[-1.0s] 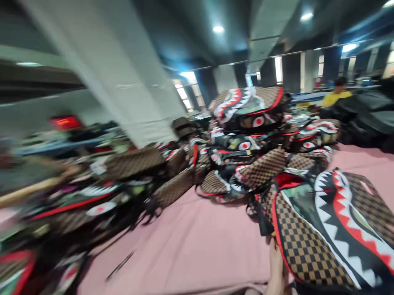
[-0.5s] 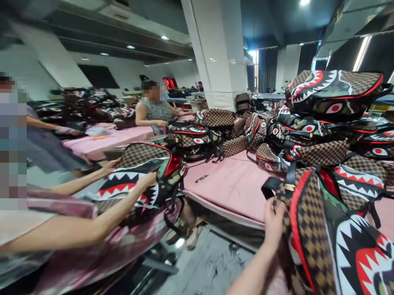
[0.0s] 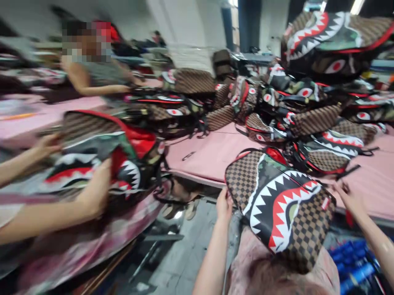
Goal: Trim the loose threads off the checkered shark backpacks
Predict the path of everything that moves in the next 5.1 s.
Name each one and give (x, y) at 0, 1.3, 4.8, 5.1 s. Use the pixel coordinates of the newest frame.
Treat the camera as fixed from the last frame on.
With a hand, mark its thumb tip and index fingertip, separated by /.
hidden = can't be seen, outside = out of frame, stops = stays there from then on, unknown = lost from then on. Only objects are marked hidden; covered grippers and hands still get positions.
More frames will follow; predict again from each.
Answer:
checkered shark backpack: (282, 206) (285, 203) (274, 195) (279, 188)
red-handled thread snips: hidden (327, 192) (342, 246) (352, 255)
left hand: (228, 189)/(232, 189) (259, 158)/(257, 158) unknown

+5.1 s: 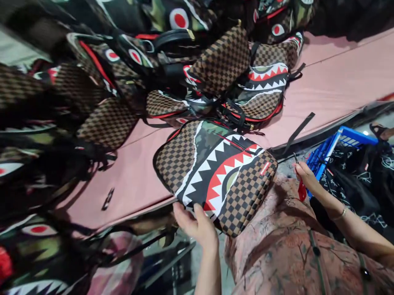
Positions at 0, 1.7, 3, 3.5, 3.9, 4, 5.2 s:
checkered shark backpack: (215, 174) (220, 169) (205, 190) (209, 181) (210, 174) stops
red-handled thread snips: (300, 180) hidden hidden (278, 157) (280, 157) (280, 157) (277, 155)
left hand: (198, 205)/(188, 196) (271, 157)/(271, 159) (254, 214)/(257, 190) (249, 205)/(241, 191) (254, 197)/(246, 184) stops

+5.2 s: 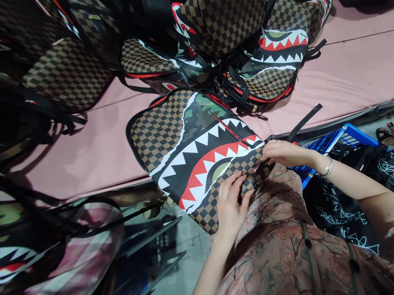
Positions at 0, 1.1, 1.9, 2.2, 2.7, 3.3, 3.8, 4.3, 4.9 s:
checkered shark backpack: (200, 157) (188, 164) (196, 161) (199, 162) (200, 158) stops
red-handled thread snips: (284, 147) (272, 183) (266, 182) (289, 153) (300, 146) (298, 145) (295, 143) (294, 144) (288, 149)
left hand: (250, 191)/(246, 177) (249, 179)/(252, 179) (251, 180)/(254, 181) (262, 203)/(274, 194) (251, 195)/(245, 174) (251, 195)/(245, 174) (251, 195)/(244, 175) stops
right hand: (268, 160)/(262, 163) (269, 188)/(268, 185) (265, 184)/(262, 181) (278, 159)/(275, 154) (280, 154)/(279, 151) (278, 155)/(276, 151) (278, 153)/(276, 150) (275, 154)/(274, 152) (266, 163)/(266, 159)

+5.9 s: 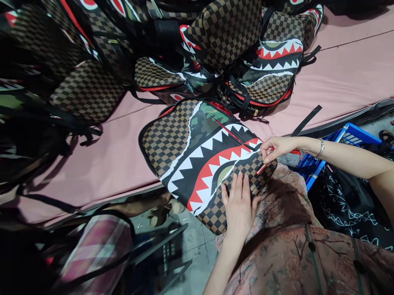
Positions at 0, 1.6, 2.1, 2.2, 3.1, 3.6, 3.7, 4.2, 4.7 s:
checkered shark backpack: (207, 161) hidden (172, 197) (172, 192) (195, 174) (202, 166) (203, 165) (207, 165) (205, 168)
red-handled thread snips: (288, 150) hidden hidden hidden (218, 195) (206, 206) (206, 206) (205, 206) (207, 186)

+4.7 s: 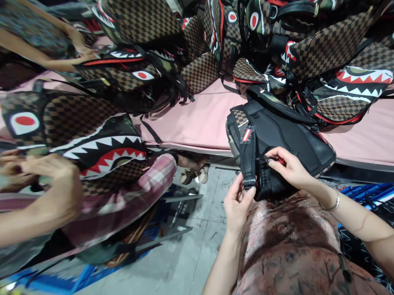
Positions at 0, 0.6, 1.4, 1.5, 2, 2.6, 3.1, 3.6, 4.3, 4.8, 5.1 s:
red-handled thread snips: (275, 160) (256, 166) (246, 168) (247, 169) (247, 171) (249, 171) (253, 167) (252, 171) (259, 165) (267, 170) (266, 173)
left hand: (255, 188)/(246, 172) (238, 177)/(237, 170) (237, 177)/(240, 173) (238, 176)/(240, 173) (240, 177)/(242, 175) (244, 177)/(245, 175) (245, 177)/(244, 175) (247, 177)/(244, 175) (250, 178)/(244, 174) (251, 176)/(245, 171) (255, 178)/(251, 172)
right hand: (267, 164)/(265, 162) (232, 150)/(234, 151) (255, 168)/(249, 165) (256, 169)/(250, 166) (259, 172)/(252, 168) (260, 174)/(253, 170) (263, 169)/(257, 166) (264, 170)/(255, 166) (239, 160)/(254, 166) (259, 165)/(254, 161) (258, 169)/(255, 173)

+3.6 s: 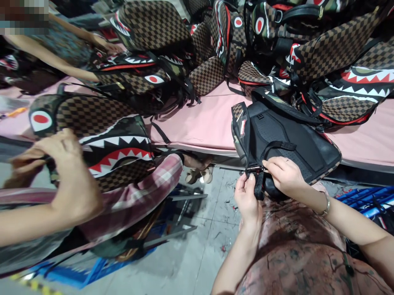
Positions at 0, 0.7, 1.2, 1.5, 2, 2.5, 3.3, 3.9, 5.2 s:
checkered shark backpack: (284, 146) (286, 147) (286, 145) (286, 145) (288, 146) (288, 149) (288, 149) (288, 149) (289, 153)
red-handled thread snips: (257, 169) (264, 163) (272, 168) (271, 171) (279, 178) (267, 174) (261, 174) (266, 172) hidden
left hand: (253, 175)/(250, 173) (255, 176)/(250, 172) (257, 174)/(250, 169) (260, 176)/(256, 170) (260, 178)/(262, 170) (244, 174)/(244, 175) (246, 174)/(245, 175) (262, 179)/(251, 167) (253, 169)/(259, 169)
right hand: (270, 169)/(261, 164) (245, 158)/(259, 164) (265, 163)/(260, 159) (264, 167)/(260, 171) (267, 168)/(268, 173) (269, 178)/(267, 172) (263, 176)/(264, 176) (258, 175)/(264, 169) (294, 168)/(293, 161)

